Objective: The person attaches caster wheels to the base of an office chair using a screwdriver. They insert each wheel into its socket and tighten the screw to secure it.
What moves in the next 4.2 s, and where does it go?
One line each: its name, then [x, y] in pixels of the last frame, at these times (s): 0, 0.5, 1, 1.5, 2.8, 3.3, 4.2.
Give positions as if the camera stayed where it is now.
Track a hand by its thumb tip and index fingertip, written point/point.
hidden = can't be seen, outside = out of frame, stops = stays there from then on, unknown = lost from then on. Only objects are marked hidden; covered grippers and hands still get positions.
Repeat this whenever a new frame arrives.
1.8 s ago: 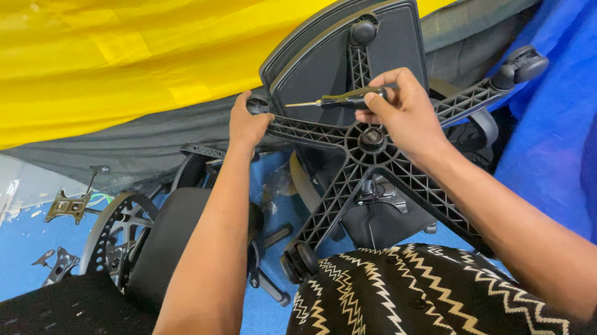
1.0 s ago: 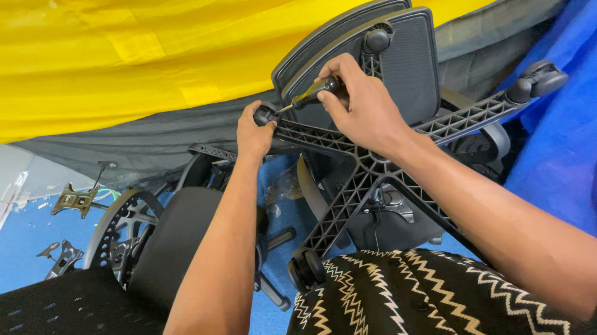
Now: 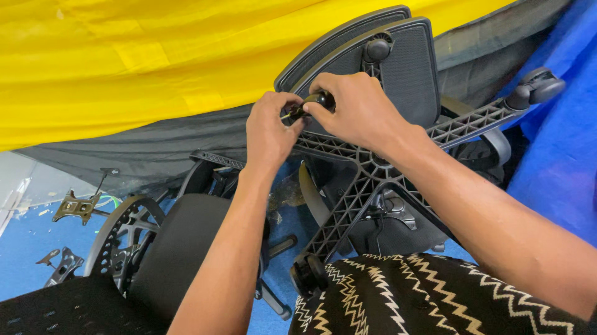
black-handled screwdriver: [306, 106] [306, 103] [308, 102] [300, 100] [292, 96] [287, 92] [285, 90]
left hand: [305, 122]/[296, 101] [306, 116]/[300, 100] [278, 126]/[260, 94] [287, 127]/[266, 94] [290, 115]/[277, 97] [289, 111]/[278, 96] [287, 109]/[275, 91]
right hand: [311, 108]/[317, 95] [309, 107]/[328, 99] [320, 110]/[323, 90] [299, 102]/[304, 76] [281, 103]/[299, 89] [284, 101]/[288, 82] [280, 92]/[285, 79]

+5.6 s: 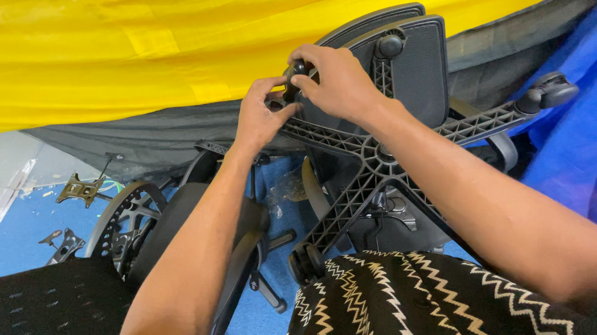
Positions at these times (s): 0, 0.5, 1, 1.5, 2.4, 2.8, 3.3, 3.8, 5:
black-handled screwdriver: [293, 81] [297, 84] [297, 84] [300, 89] [308, 89] [313, 99] [316, 91] [315, 85] [321, 83]
left hand: [295, 105]/[285, 84] [297, 111]/[290, 87] [293, 105]/[290, 88] [293, 111]/[292, 88] [300, 112]/[300, 94] [302, 117]/[302, 100] [302, 114]/[298, 94] [302, 107]/[297, 91] [304, 103]/[302, 87]
right hand: [294, 82]/[293, 60] [300, 87]/[294, 69] [306, 91]/[299, 67] [296, 96]/[303, 79] [308, 94]/[309, 78] [309, 110]/[325, 80] [312, 92]/[334, 95] [308, 93]/[331, 90] [309, 94]/[326, 67]

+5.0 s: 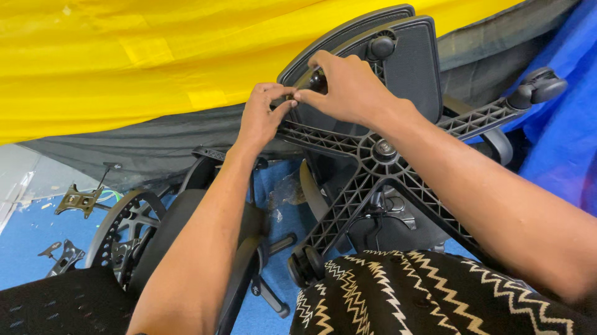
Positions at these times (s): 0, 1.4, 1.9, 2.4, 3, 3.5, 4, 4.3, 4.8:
black-handled screwdriver: [312, 84] [307, 90] [306, 91] [302, 97] [305, 95] [302, 96] [304, 94] stops
left hand: [297, 105]/[294, 88] [296, 113]/[288, 94] stops
right hand: [300, 95]/[316, 68] [297, 97]/[319, 86] [301, 96]/[316, 95] [297, 108]/[315, 86] [303, 104]/[309, 81] [304, 105]/[305, 87] [306, 99]/[311, 80] [301, 97]/[332, 102] [301, 101]/[328, 97]

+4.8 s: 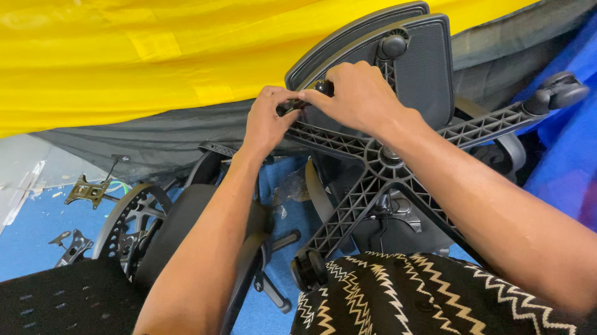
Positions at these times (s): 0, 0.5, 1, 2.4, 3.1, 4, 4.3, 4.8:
right hand: [310, 99]/[338, 95] [309, 97]/[333, 95] [309, 111]/[330, 84] [321, 95]/[320, 73] [309, 90]/[324, 77] [310, 95]/[322, 80] [314, 92]/[317, 72] [314, 92]/[323, 75]

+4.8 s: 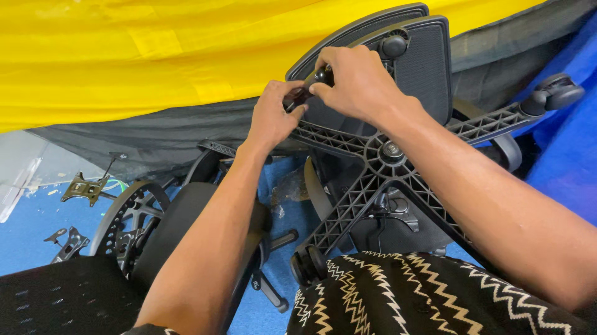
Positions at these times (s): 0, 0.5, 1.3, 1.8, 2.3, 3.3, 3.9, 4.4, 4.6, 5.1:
black-handled screwdriver: [315, 81] [315, 83] [314, 86] [318, 85] [314, 83] [313, 85] [314, 83] [317, 84] [318, 70] [375, 111]
left hand: [305, 107]/[298, 88] [305, 109]/[296, 90] [306, 108]/[300, 86] [307, 112]/[301, 91] [302, 106]/[299, 89] [306, 107]/[301, 90] [305, 105]/[300, 89] [307, 106]/[302, 91] [310, 99]/[302, 83] [376, 143]/[376, 132]
right hand: [315, 89]/[324, 72] [304, 91]/[338, 87] [304, 92]/[331, 87] [307, 91]/[333, 87] [314, 88]/[324, 75] [312, 94]/[322, 74] [317, 88]/[325, 69] [323, 94]/[326, 73] [322, 80]/[323, 56] [371, 104]/[376, 81]

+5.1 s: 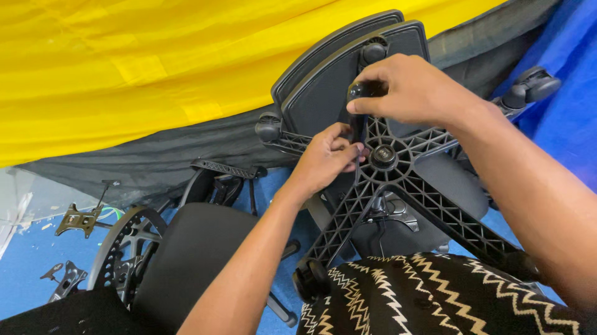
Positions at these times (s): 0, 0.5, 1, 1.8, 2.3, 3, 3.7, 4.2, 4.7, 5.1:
black-handled screwdriver: [357, 116] [364, 131] [367, 125] [373, 133] [371, 139] [381, 141] [381, 147] [388, 146] stops
left hand: [362, 147]/[361, 136] [370, 162]/[364, 154] [377, 150]/[369, 140] [386, 159]/[377, 151] [386, 167]/[372, 157] [384, 161]/[372, 137] [392, 166]/[370, 143] [399, 166]/[376, 144] [401, 168]/[379, 140] [399, 165]/[379, 133]
right hand: [352, 110]/[355, 87] [364, 124]/[362, 105] [368, 121]/[362, 96] [369, 132]/[363, 108] [367, 152]/[375, 135] [381, 155]/[368, 126] [383, 154]/[390, 139] [389, 156]/[403, 136] [396, 160]/[397, 138] [390, 162]/[390, 135]

